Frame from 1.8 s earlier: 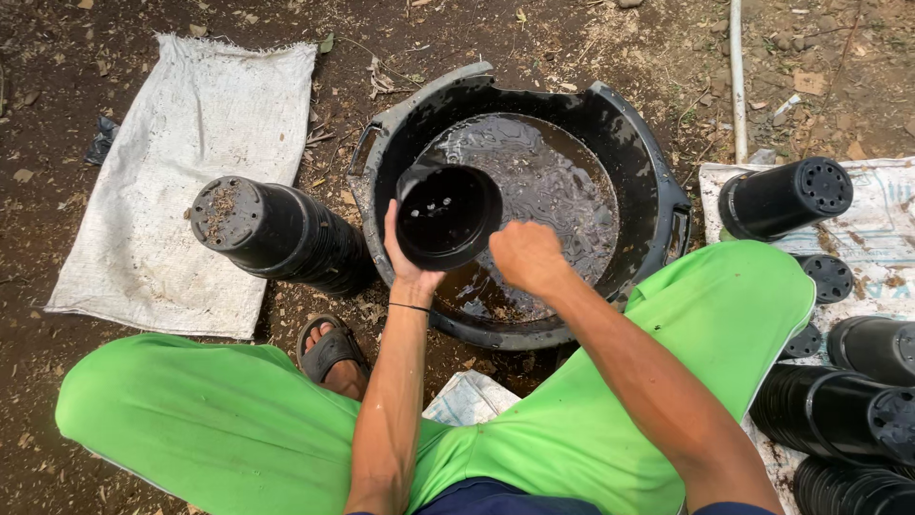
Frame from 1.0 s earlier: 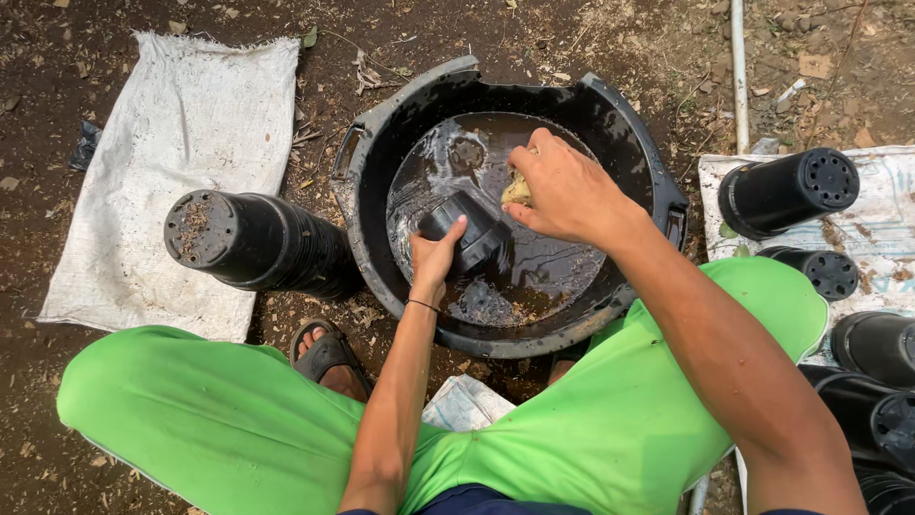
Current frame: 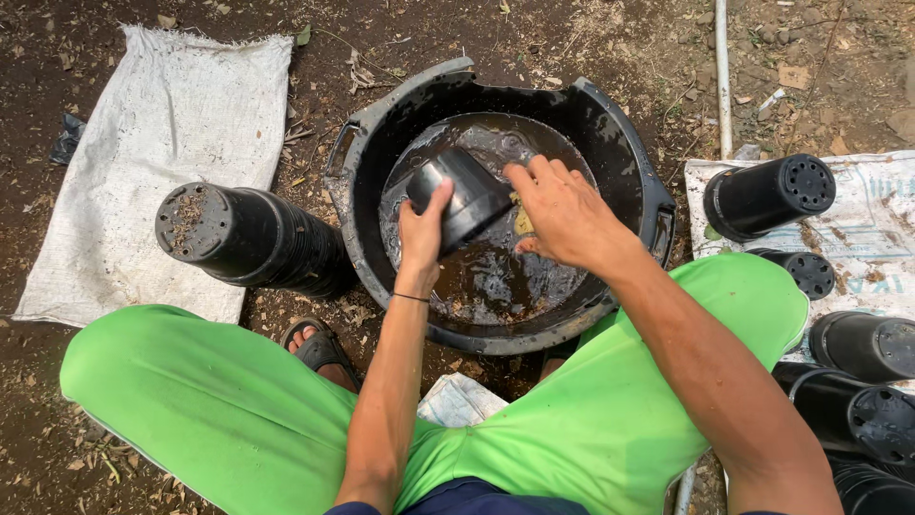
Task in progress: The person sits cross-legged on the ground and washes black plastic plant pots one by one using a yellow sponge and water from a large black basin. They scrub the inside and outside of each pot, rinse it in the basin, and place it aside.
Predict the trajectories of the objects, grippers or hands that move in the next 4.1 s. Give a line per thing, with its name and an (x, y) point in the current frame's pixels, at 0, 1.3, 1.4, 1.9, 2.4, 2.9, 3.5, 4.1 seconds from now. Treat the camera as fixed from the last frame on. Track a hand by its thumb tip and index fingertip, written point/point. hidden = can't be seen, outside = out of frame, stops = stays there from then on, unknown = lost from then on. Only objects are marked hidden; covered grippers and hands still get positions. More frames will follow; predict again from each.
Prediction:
black plastic plant pot: (459, 197) (406, 196) (412, 197) (426, 210) (469, 220) (480, 221) (472, 232) (473, 226)
yellow sponge: (525, 220) hidden hidden (503, 193) (462, 200) (465, 232) (449, 240) (438, 238)
left hand: (452, 187)/(434, 187) (334, 195)/(383, 176) (341, 199)/(387, 179) (378, 219)/(425, 200) (417, 224)/(468, 212) (420, 219)/(466, 214) (418, 218)/(460, 208) (423, 220)/(458, 206)
right hand: (521, 249)/(510, 178) (482, 246)/(490, 220) (471, 259)/(479, 239) (502, 191)/(502, 191) (457, 205)/(461, 190) (468, 256)/(459, 236) (450, 258)/(446, 246) (428, 238)/(436, 233)

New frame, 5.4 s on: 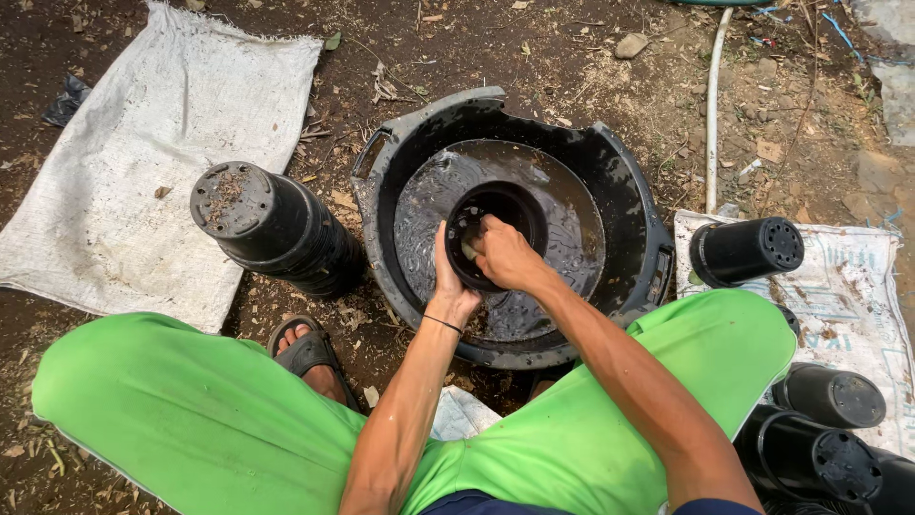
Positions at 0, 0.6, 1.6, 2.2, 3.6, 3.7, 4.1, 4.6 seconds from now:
black plastic plant pot: (495, 233) (505, 241) (511, 252) (480, 216) (496, 231) (498, 234) (492, 239) (501, 242)
yellow sponge: (473, 246) (480, 244) hidden (559, 169) (476, 223) (470, 214) (473, 218) (475, 221)
left hand: (442, 224)/(481, 221) (446, 220)/(485, 217) (465, 220)/(496, 222) (422, 203)/(468, 190) (441, 215)/(484, 208) (444, 217)/(484, 209) (451, 227)/(488, 222) (448, 225)/(488, 219)
right hand: (479, 262)/(476, 252) (481, 250)/(477, 240) (489, 259)/(491, 247) (566, 182)/(567, 157) (478, 238)/(472, 221) (476, 237)/(472, 220) (469, 229)/(473, 228) (469, 239)/(478, 236)

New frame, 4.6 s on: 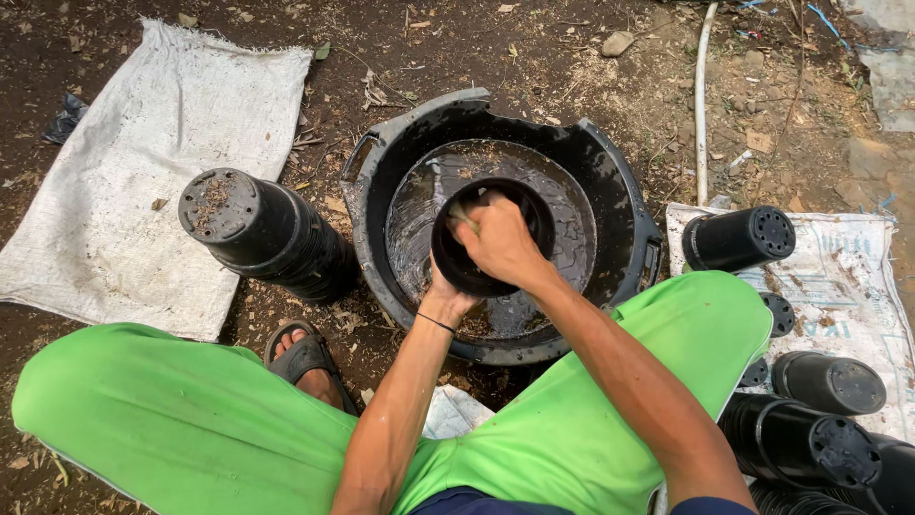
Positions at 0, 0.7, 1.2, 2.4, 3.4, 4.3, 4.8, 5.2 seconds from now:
black plastic plant pot: (492, 236) (511, 245) (490, 215) (494, 223) (499, 240) (492, 229) (474, 233) (513, 197)
yellow sponge: (463, 215) (509, 197) (550, 180) (488, 195) (481, 255) (666, 248) stops
left hand: (438, 220)/(478, 213) (459, 210)/(489, 211) (428, 200)/(478, 197) (443, 204)/(480, 199) (453, 230)/(491, 228) (443, 204)/(482, 199) (452, 222)/(474, 221) (423, 211)/(430, 222)
right hand: (458, 233)/(467, 230) (486, 254)/(487, 247) (546, 195)/(551, 169) (487, 219)/(485, 197) (494, 258)/(473, 253) (670, 259)/(690, 249) (531, 267)/(547, 174) (517, 239)/(558, 168)

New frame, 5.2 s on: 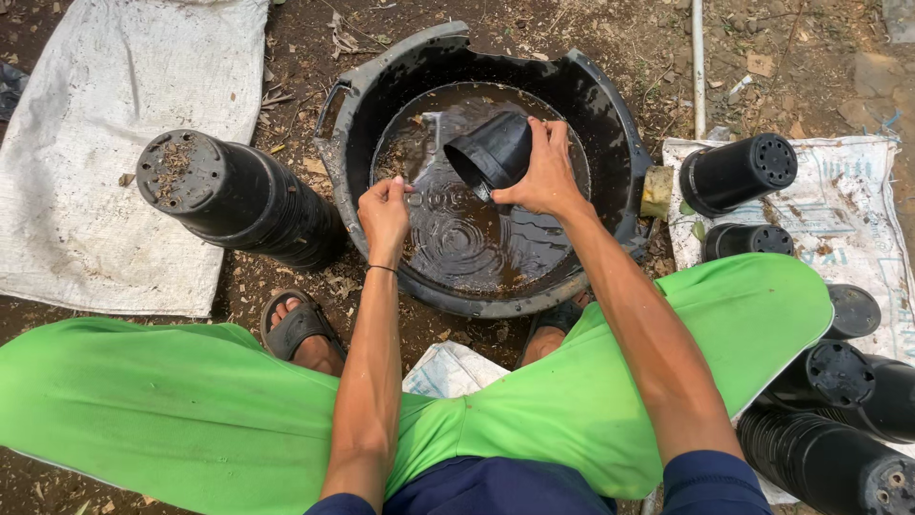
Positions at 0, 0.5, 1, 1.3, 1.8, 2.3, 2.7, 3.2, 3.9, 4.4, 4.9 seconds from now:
black plastic plant pot: (490, 154) (457, 202) (470, 185) (489, 125) (477, 115) (488, 117) (456, 151) (479, 189) (453, 200) (464, 147) (463, 160)
left hand: (397, 178)/(407, 189) (401, 201)/(385, 161) (394, 209)/(391, 172) (409, 202)/(405, 177) (425, 204)/(421, 183) (443, 198)/(429, 166) (417, 195)/(410, 174) (420, 192)/(417, 201) (401, 197)/(394, 193) (413, 180)/(423, 182) (435, 193)/(437, 188)
right hand: (498, 199)/(536, 119) (482, 230)/(485, 176) (499, 197)/(486, 162) (535, 167)/(512, 127) (520, 137)/(532, 93) (515, 142)/(518, 134) (493, 179)/(516, 141) (519, 202)/(526, 176) (491, 209)/(500, 216) (514, 174)/(510, 145) (541, 140)/(538, 127)

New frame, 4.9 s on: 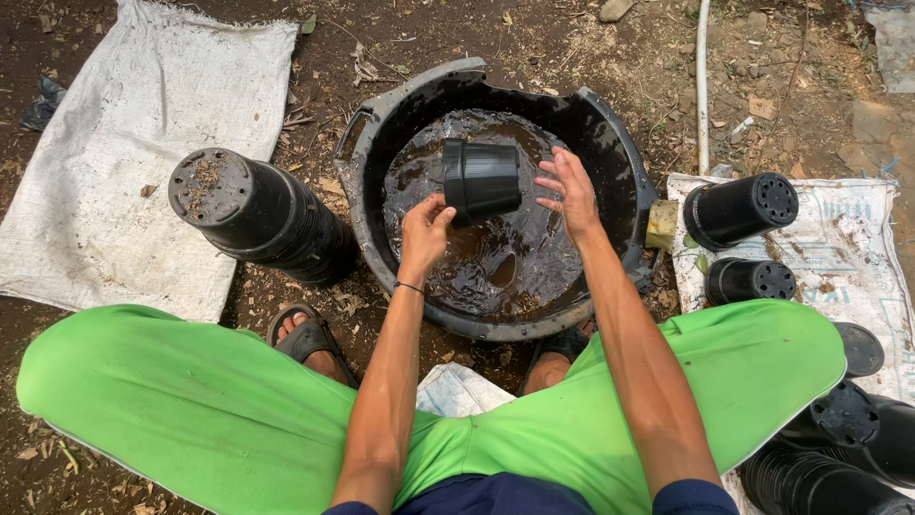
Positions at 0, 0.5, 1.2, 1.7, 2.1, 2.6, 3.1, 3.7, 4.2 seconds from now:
black plastic plant pot: (480, 179) (497, 181) (479, 200) (458, 190) (435, 172) (431, 179) (498, 178) (526, 170) (537, 184)
left hand: (452, 208)/(455, 204) (448, 215)/(449, 200) (425, 208)/(409, 201) (424, 196)/(426, 201) (400, 183)/(407, 186) (376, 190)/(390, 183) (424, 181)/(437, 205) (430, 215)/(425, 176) (556, 245)/(532, 194)
right hand: (556, 164)/(553, 152) (497, 230)/(537, 179) (505, 191)/(519, 204) (522, 200)/(525, 213) (476, 262)/(472, 254) (493, 208)/(493, 212) (518, 173)/(527, 138) (562, 155)/(547, 140) (598, 158)/(564, 152)

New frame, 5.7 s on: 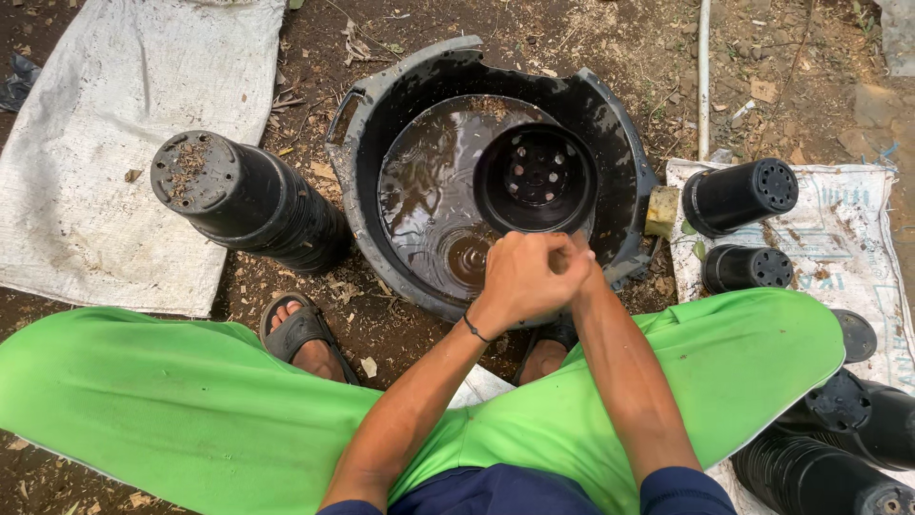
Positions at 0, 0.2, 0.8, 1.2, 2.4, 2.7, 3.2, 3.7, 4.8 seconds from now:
black plastic plant pot: (535, 180) (555, 185) (520, 178) (825, 148) hidden hidden hidden hidden hidden
left hand: (585, 259)/(565, 259) (473, 187)/(465, 216) (431, 209)/(425, 185) (459, 218)/(477, 178) (413, 177)/(456, 182) (375, 188)/(428, 187) (299, 176)/(308, 168) (247, 237)/(233, 226) (237, 242)/(230, 228)
right hand: (569, 169)/(528, 169) (588, 150)/(548, 146) (521, 179)/(569, 135) (841, 162)/(912, 143) (609, 69)/(611, 45) (448, 218)/(476, 204) (442, 198)/(443, 174) (184, 210)/(187, 111) (198, 218)/(143, 113)

